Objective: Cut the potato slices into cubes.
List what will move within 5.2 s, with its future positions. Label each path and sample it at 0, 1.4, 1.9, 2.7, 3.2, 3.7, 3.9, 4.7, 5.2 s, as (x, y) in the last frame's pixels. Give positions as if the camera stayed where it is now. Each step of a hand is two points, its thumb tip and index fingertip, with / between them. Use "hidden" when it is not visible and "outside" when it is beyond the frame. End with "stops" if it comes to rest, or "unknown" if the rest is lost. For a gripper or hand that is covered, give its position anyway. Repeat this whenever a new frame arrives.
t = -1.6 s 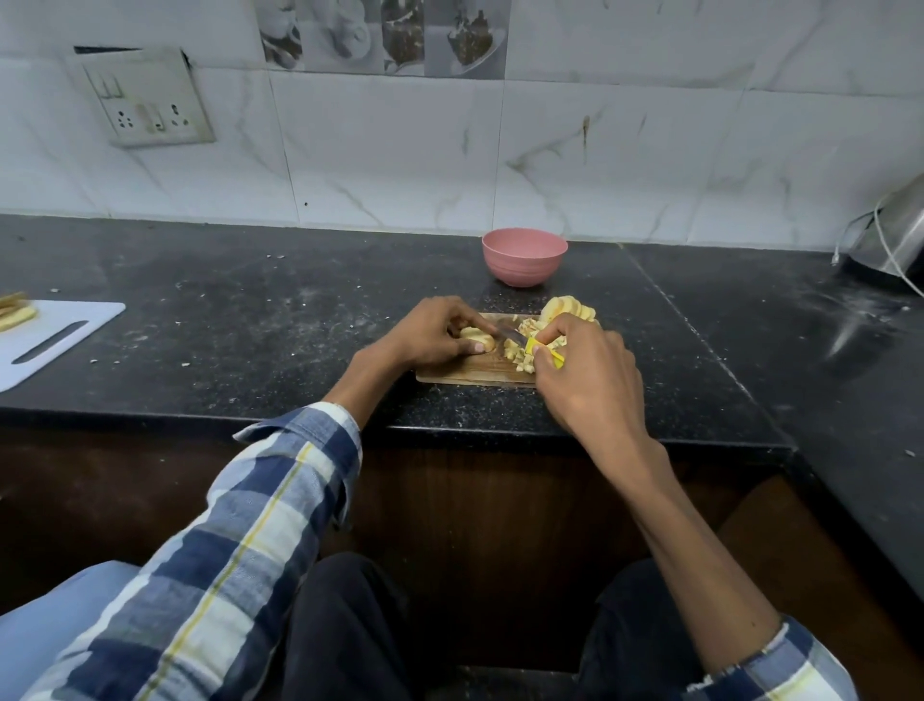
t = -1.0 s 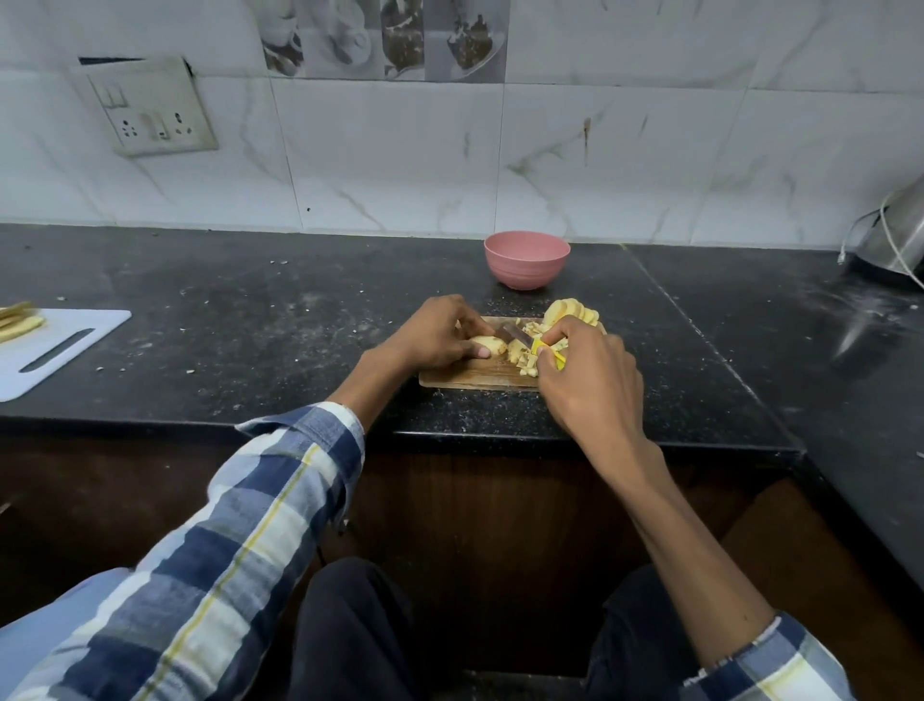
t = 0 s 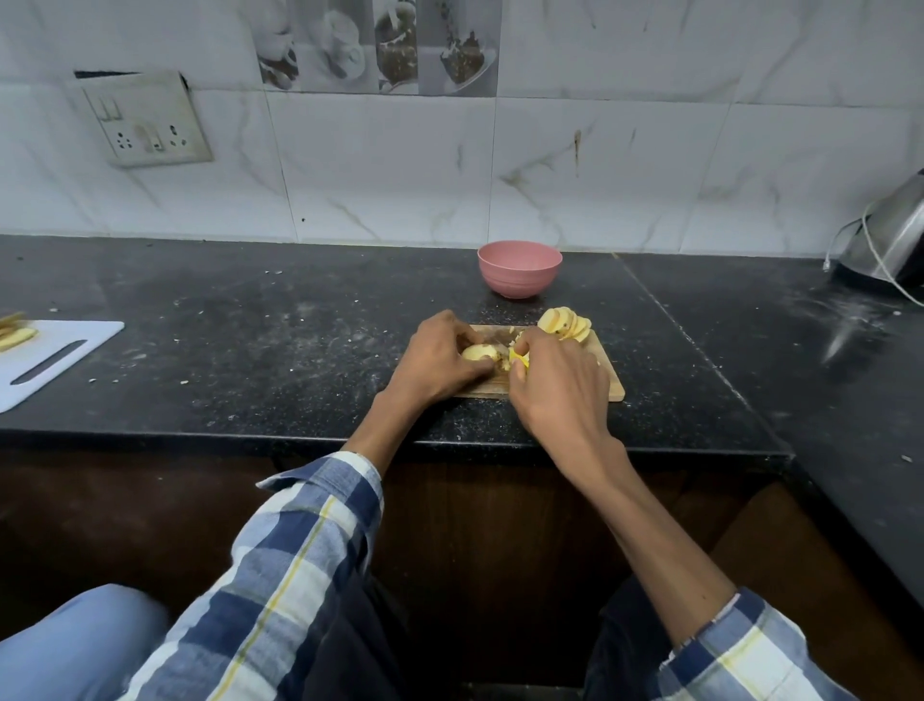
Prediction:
yellow-handled knife: (515, 356) (512, 366) (497, 353) (494, 350) (512, 371) (491, 351) (503, 372) (498, 372) (480, 354)
left hand: (491, 360)/(483, 348) (481, 360)/(474, 350) (473, 364)/(478, 352) (474, 365)/(470, 358) (472, 364)/(473, 354) (471, 365)/(472, 358) (469, 365)/(474, 358) (464, 364)/(471, 358) (454, 365)/(464, 362)
right hand: (520, 354)/(522, 345) (521, 368)/(522, 353) (498, 355)/(503, 341) (494, 354)/(499, 342) (522, 371)/(524, 360) (493, 356)/(498, 342) (509, 376)/(510, 353) (502, 372)/(504, 351) (486, 356)/(488, 342)

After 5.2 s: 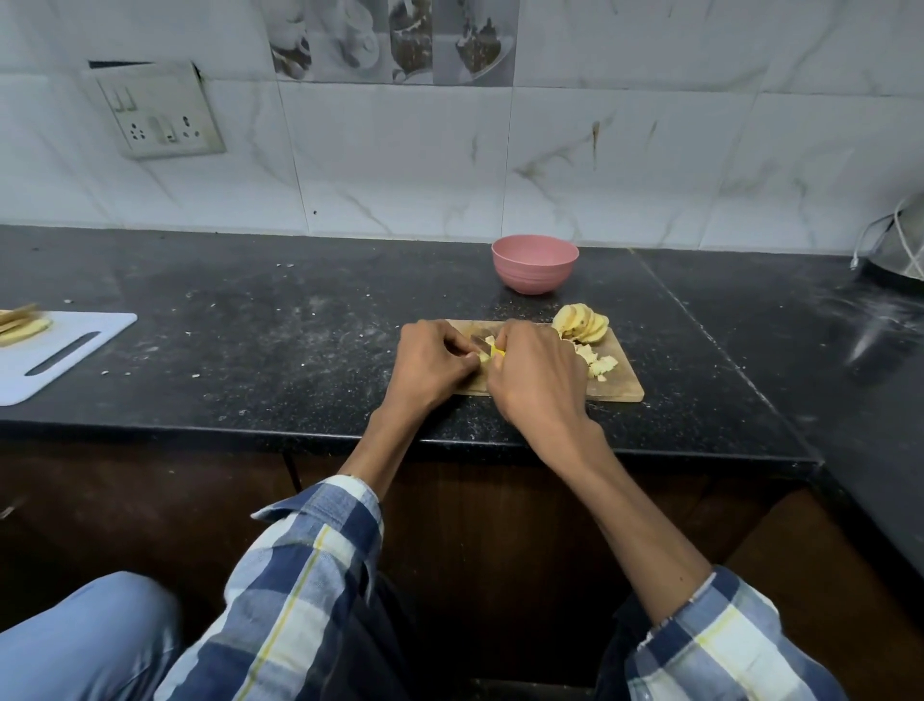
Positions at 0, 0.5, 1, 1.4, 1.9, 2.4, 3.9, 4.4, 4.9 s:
yellow-handled knife: (495, 351) (500, 361) (516, 385) (524, 396) (645, 266) (616, 288) (611, 293) (611, 292) (620, 286)
potato slice: (487, 350) (490, 347) (499, 351) (505, 349) (509, 349) hidden hidden hidden hidden
potato slice: hidden hidden hidden hidden hidden hidden (569, 315) (563, 305) (526, 285)
left hand: (467, 362)/(478, 360) (472, 364)/(479, 345) (469, 358)/(478, 348) (467, 289)/(485, 311) (493, 282)/(505, 306) (558, 291)/(567, 321) (539, 304)/(557, 287) (568, 307)/(563, 294) (532, 279)/(527, 267)
right hand: (501, 354)/(503, 339) (508, 362)/(511, 342) (525, 384)/(525, 365) (527, 403)/(529, 395) (652, 293)/(638, 297) (627, 304)/(616, 313) (626, 309)/(616, 317) (625, 306)/(613, 315) (630, 300)/(619, 308)

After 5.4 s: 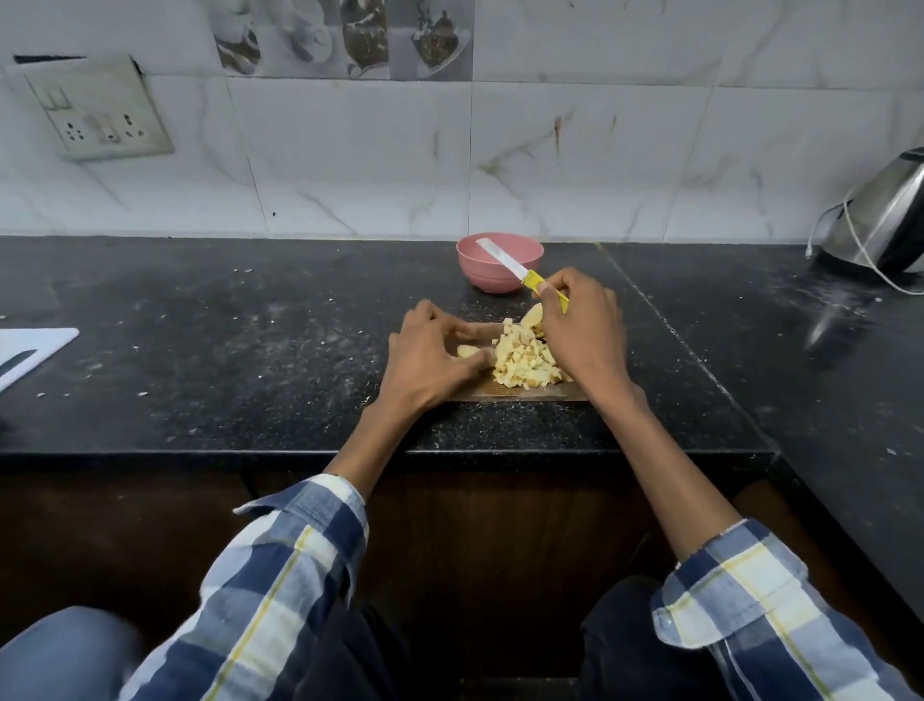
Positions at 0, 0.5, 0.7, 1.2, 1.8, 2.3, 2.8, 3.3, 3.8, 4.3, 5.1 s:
yellow-handled knife: (528, 276) (507, 319) (496, 342) (482, 340) (511, 356) (470, 343) (470, 340) (487, 369) (457, 346) (502, 363) (512, 357)
left hand: (489, 350)/(479, 340) (474, 358)/(468, 342) (467, 357)/(462, 341) (465, 359)/(453, 345) (459, 358)/(452, 342) (454, 360)/(449, 351) (450, 357)/(448, 345) (450, 358)/(448, 349) (444, 358)/(448, 350) (446, 357)/(453, 336) (465, 364)/(461, 341)
right hand: (547, 284)/(542, 295) (530, 322)/(529, 326) (517, 336)/(521, 333) (487, 337)/(490, 327) (507, 350)/(505, 337) (470, 348)/(484, 331) (475, 339)/(480, 327) (490, 365)/(494, 347) (460, 349)/(472, 335) (507, 356)/(501, 341) (526, 356)/(524, 338)

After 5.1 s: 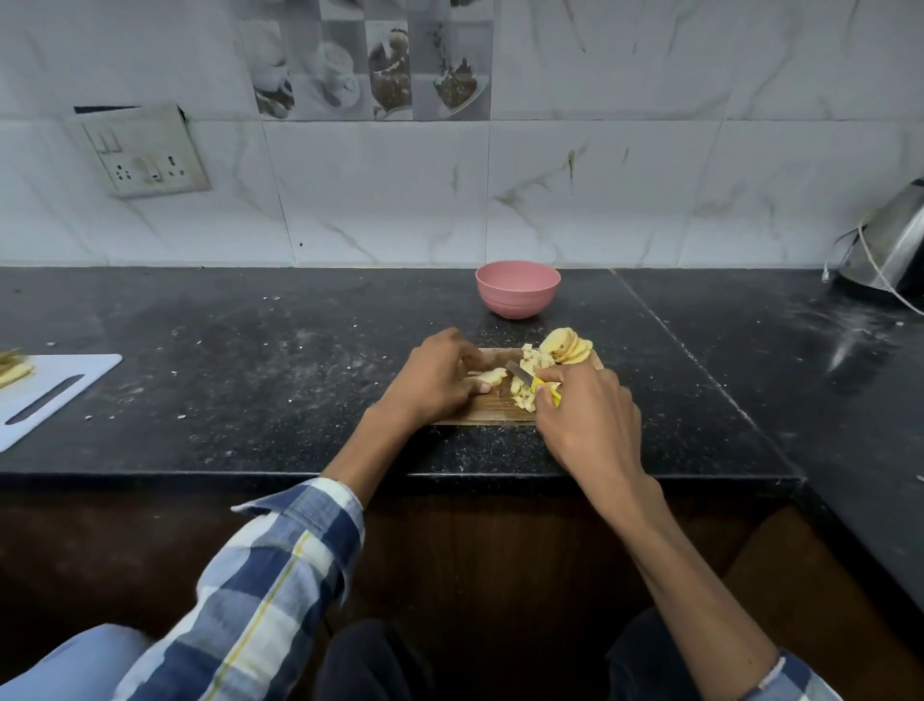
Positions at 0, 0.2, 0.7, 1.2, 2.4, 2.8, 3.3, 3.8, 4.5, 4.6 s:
yellow-handled knife: (534, 382) (533, 379) (515, 377) (529, 384) (500, 379) (515, 380) (509, 395) (495, 378) (487, 379) (487, 384)
left hand: (487, 388)/(482, 366) (489, 387)/(487, 361) (493, 380)/(481, 374) (495, 378)/(485, 372) (482, 382)/(476, 380) (479, 384)/(476, 377) (478, 382)/(473, 380) (475, 385)/(473, 383) (469, 383)/(467, 386) (470, 383)/(466, 386)
right hand: (547, 381)/(545, 363) (544, 376)/(541, 366) (526, 375)/(527, 370) (540, 380)/(545, 367) (510, 385)/(515, 367) (524, 378)/(526, 367) (516, 396)/(525, 377) (500, 381)/(503, 369) stops

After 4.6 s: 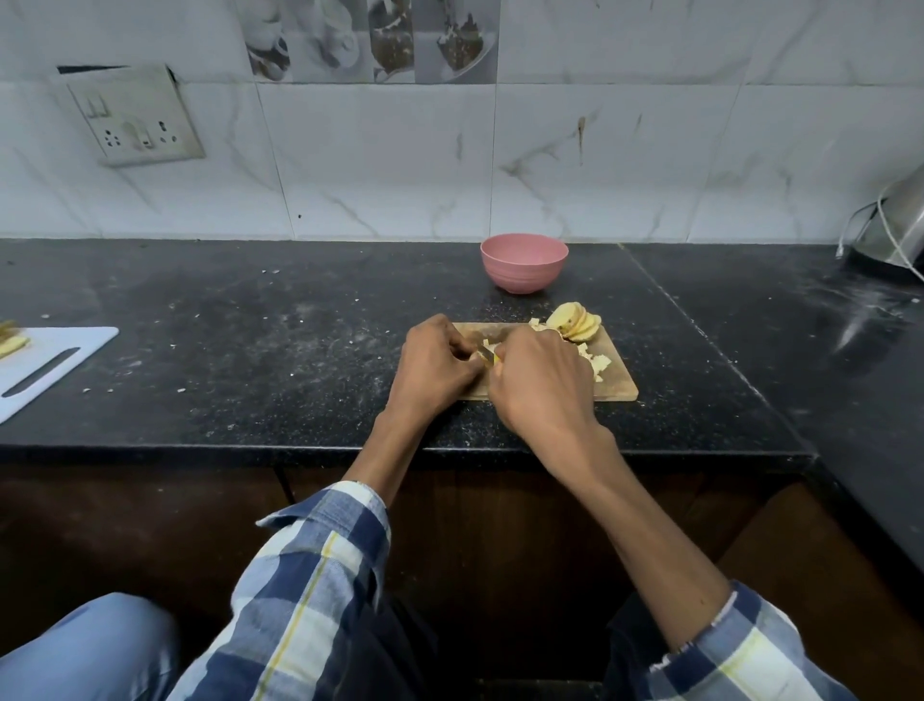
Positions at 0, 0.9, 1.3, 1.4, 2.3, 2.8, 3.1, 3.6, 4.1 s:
yellow-handled knife: (494, 358) (489, 363) (494, 366) (497, 370) (542, 399) (604, 268) (588, 278) (583, 283) (582, 283)
potato slice: (487, 351) (485, 349) (494, 349) (495, 350) (497, 352) (510, 351) hidden hidden hidden
left hand: (476, 358)/(472, 361) (468, 356)/(479, 358) (463, 356)/(473, 361) (466, 355)/(471, 360) (485, 317)/(488, 328) (515, 290)/(515, 309) (548, 287)/(550, 305) (538, 298)/(554, 301) (515, 284)/(539, 298)
right hand: (503, 362)/(511, 345) (498, 360)/(507, 350) (506, 369)/(512, 362) (506, 371)/(513, 364) (553, 402)/(545, 375) (613, 285)/(598, 286) (604, 289)/(590, 296) stops

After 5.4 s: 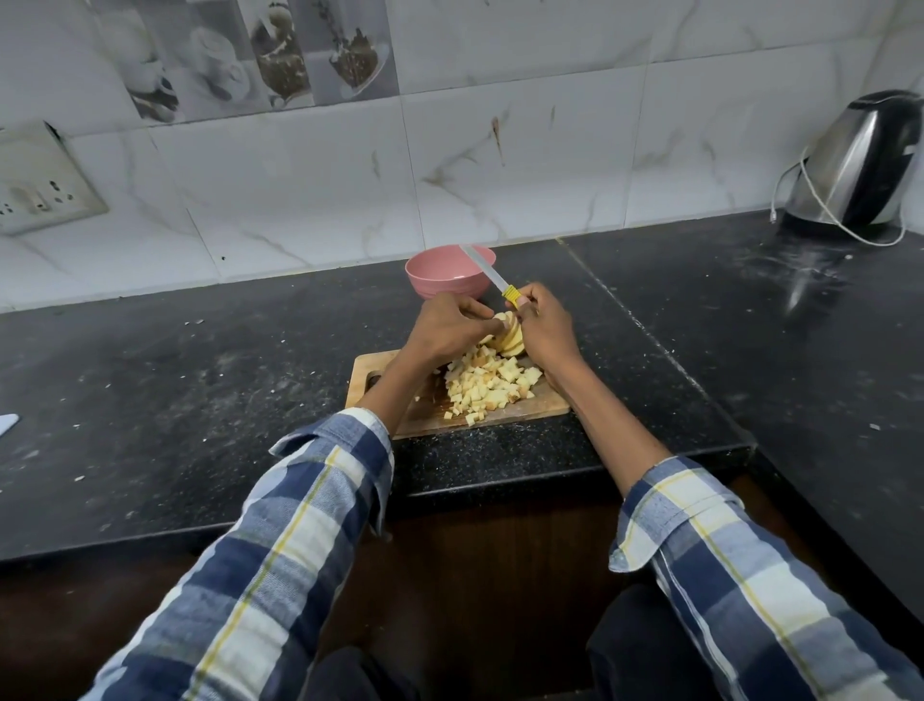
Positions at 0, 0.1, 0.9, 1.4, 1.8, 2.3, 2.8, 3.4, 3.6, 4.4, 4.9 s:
yellow-handled knife: (510, 292) (509, 291) (509, 293) (494, 278) (423, 431) (459, 437) (458, 389) (444, 365) (445, 367) (427, 380) (441, 400)
potato slice: (501, 327) (500, 326) (485, 311) (405, 328) (382, 345) (405, 357) (408, 373) (412, 380) stops
left hand: (503, 327)/(492, 322) (503, 322)/(489, 319) (489, 304)/(477, 300) (408, 333)/(395, 324) (386, 340)/(373, 341) (421, 357)/(399, 341) (417, 373)/(409, 357) (417, 389)/(420, 356) (420, 388)/(417, 355) (426, 388)/(421, 361) (421, 393)/(417, 365)
right hand: (526, 298)/(515, 306) (526, 298)/(515, 306) (526, 302)/(514, 311) (510, 287)/(501, 292) (429, 432)/(439, 416) (462, 444)/(470, 428) (466, 389)/(473, 376) (448, 367)/(452, 346) (447, 368)/(454, 347) (429, 385)/(439, 358) (448, 396)/(452, 371)

